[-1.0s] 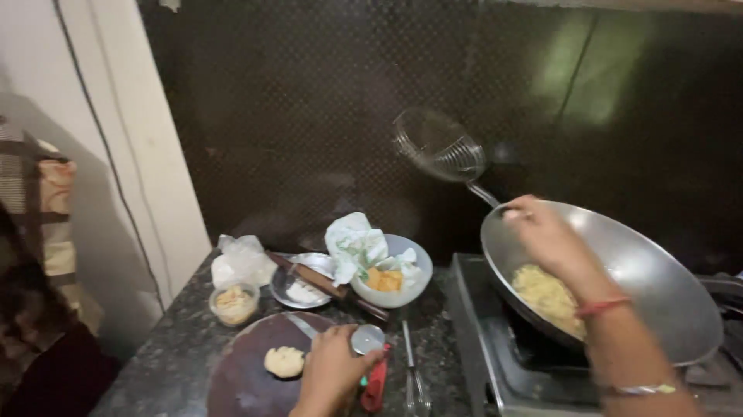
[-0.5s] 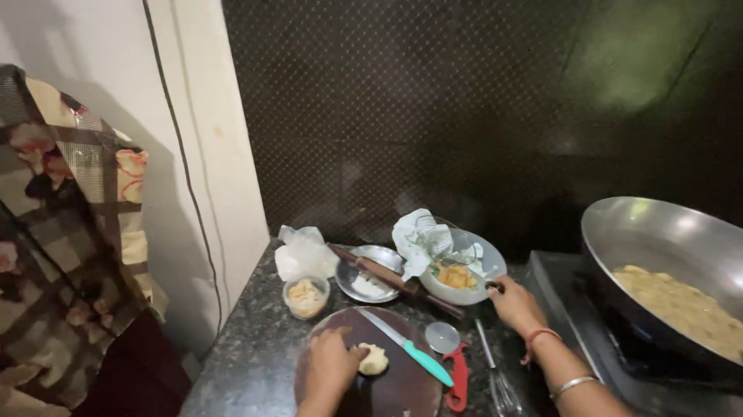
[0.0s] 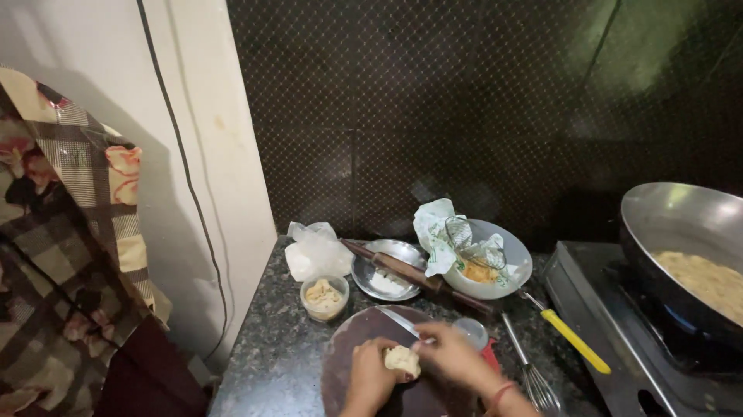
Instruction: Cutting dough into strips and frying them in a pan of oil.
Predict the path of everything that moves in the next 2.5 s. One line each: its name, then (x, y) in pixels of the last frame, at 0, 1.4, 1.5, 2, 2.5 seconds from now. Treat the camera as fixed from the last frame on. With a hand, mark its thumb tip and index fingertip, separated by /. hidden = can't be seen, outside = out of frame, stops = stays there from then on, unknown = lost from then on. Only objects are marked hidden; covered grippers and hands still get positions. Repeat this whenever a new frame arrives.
ball of dough: (402, 360) (387, 368) (384, 364) stops
left hand: (405, 377)/(392, 350) (351, 330)/(386, 327) (353, 331)/(385, 328) (350, 332)/(381, 326) (353, 334)/(383, 332)
right hand: (418, 347)/(417, 329) (380, 376)/(393, 352) (387, 372)/(389, 345) (401, 363)/(390, 335) (387, 358)/(390, 344)

